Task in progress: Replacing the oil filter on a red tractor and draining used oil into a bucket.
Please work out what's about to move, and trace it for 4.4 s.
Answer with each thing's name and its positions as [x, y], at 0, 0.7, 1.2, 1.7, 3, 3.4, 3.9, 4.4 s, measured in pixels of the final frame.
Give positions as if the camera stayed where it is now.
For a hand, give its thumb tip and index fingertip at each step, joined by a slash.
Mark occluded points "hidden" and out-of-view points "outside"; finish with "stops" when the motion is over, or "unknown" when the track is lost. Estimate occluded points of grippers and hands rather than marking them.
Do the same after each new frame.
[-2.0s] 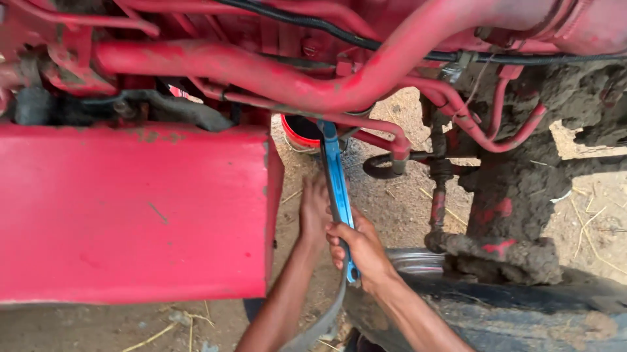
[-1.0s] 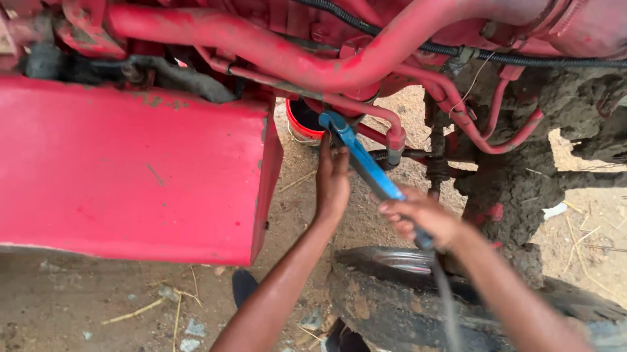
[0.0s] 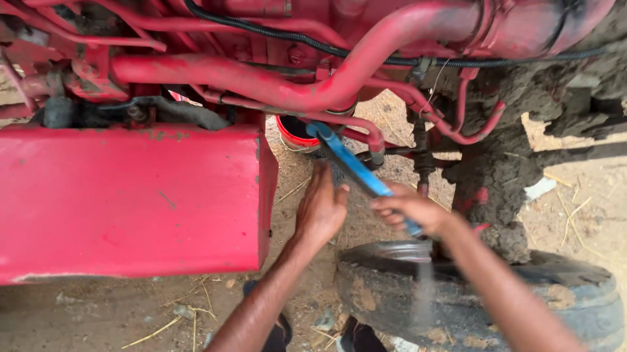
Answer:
blue strap wrench: [359, 173] [333, 179] [335, 187] [354, 168] [330, 185] [337, 182] [319, 187] [343, 233]
left hand: [343, 185]/[322, 160] [321, 163]/[319, 152] [323, 154]/[322, 134] [320, 161]/[320, 156] [324, 158]/[323, 145] [325, 157]/[320, 136] [331, 160]/[325, 148] [330, 158]/[329, 144]
right hand: [366, 204]/[369, 196] [322, 205]/[325, 197] [322, 210]/[327, 204] [366, 201]/[365, 187] [319, 204]/[323, 202] [327, 201]/[331, 204] [309, 194]/[309, 197] [353, 282]/[355, 276]

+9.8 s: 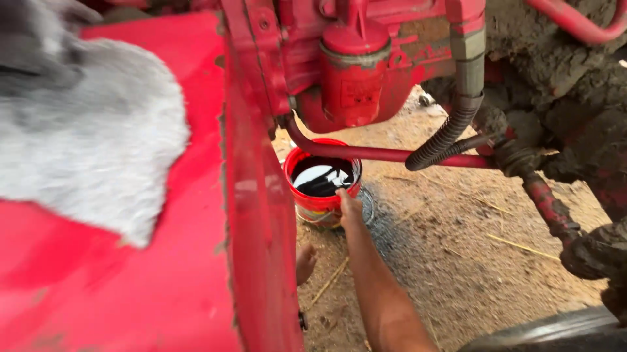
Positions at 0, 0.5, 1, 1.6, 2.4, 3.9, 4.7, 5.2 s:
red-rimmed oil bucket: [322, 180] [324, 184] [340, 195] [358, 213] [345, 232] [343, 226] [338, 214] [337, 216]
red oil filter canister: [353, 86] [353, 86] [353, 86] [353, 86] [334, 96] [340, 98] [336, 88] [332, 92]
left hand: [317, 246]/[314, 242] [310, 235]/[303, 229] [317, 225]/[308, 220] [328, 213]/[321, 203] [315, 205]/[319, 199] [309, 199]/[314, 193] [312, 195]/[318, 191] [314, 194]/[321, 191]
right hand: [339, 188]/[339, 194] [347, 192]/[348, 200] [374, 196]/[374, 206] [366, 184]/[370, 193] [389, 115]/[331, 98] [388, 110]/[326, 94] [383, 112]/[323, 94] [377, 111]/[323, 89]

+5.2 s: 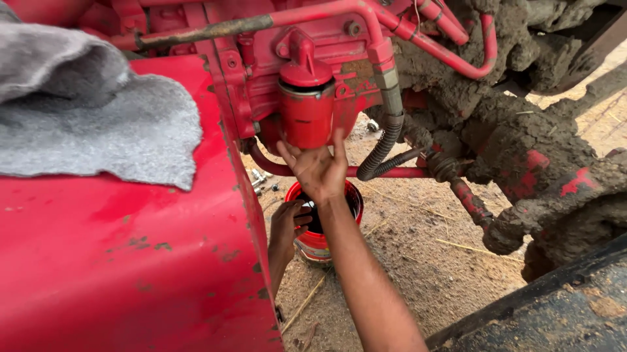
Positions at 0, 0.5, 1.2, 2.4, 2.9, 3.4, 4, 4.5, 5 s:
red-rimmed oil bucket: [318, 220] [328, 225] [332, 207] stops
red oil filter canister: [307, 116] [318, 159] [356, 190] [345, 196] [347, 199] [347, 200] [346, 201] [344, 201] [366, 212]
left hand: [297, 203]/[302, 200] [301, 203]/[305, 206] [306, 217]/[309, 218] [326, 247]/[325, 227] [328, 251]/[325, 228] stops
right hand: [342, 124]/[301, 112] [345, 157]/[316, 148] [356, 180]/[380, 183] [338, 188]/[370, 172] [339, 193]/[369, 175] [337, 193]/[367, 174] [337, 194]/[366, 172] [332, 196]/[359, 172] [382, 212]/[389, 217]

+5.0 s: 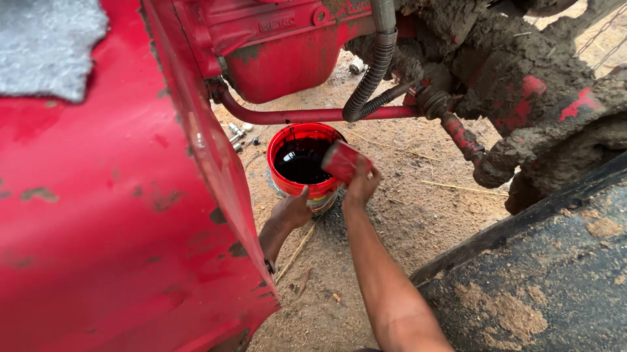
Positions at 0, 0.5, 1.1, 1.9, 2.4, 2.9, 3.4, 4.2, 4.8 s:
grey and teal rags: [47, 44] [47, 44] [47, 44] [47, 44] outside hidden hidden hidden hidden
red-rimmed oil bucket: [306, 166] [310, 165] [303, 169] [289, 24] stops
red oil filter canister: [344, 162] [362, 203] [344, 206] [353, 200] stops
right hand: [361, 158]/[369, 164] [388, 211]/[379, 215] [351, 201]/[361, 201] [456, 112]/[427, 120] unknown

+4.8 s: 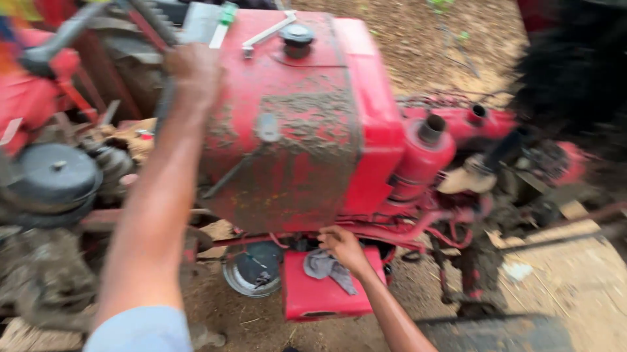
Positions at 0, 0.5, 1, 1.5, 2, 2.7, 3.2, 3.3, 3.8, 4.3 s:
green-handled screwdriver: [221, 29] [150, 252] [525, 331] [496, 323] [465, 298] [412, 270] [424, 256] [421, 252] [419, 239] [505, 250]
left hand: [208, 63]/[199, 60] [216, 324]/[214, 317] [457, 297]/[467, 285] [481, 263]/[464, 242] [465, 249]/[453, 234] [440, 242]/[429, 239] [440, 245]/[431, 246] [437, 242]/[430, 244] [436, 242]/[438, 250] [538, 259]/[539, 259]
right hand: [327, 236]/[321, 231] [368, 259]/[354, 256] [517, 318]/[481, 306] [506, 300]/[484, 283] [479, 274]/[479, 288] [411, 261]/[403, 263] [411, 272]/[403, 266] [408, 281]/[402, 273] [405, 302]/[401, 295] [560, 288]/[552, 281]

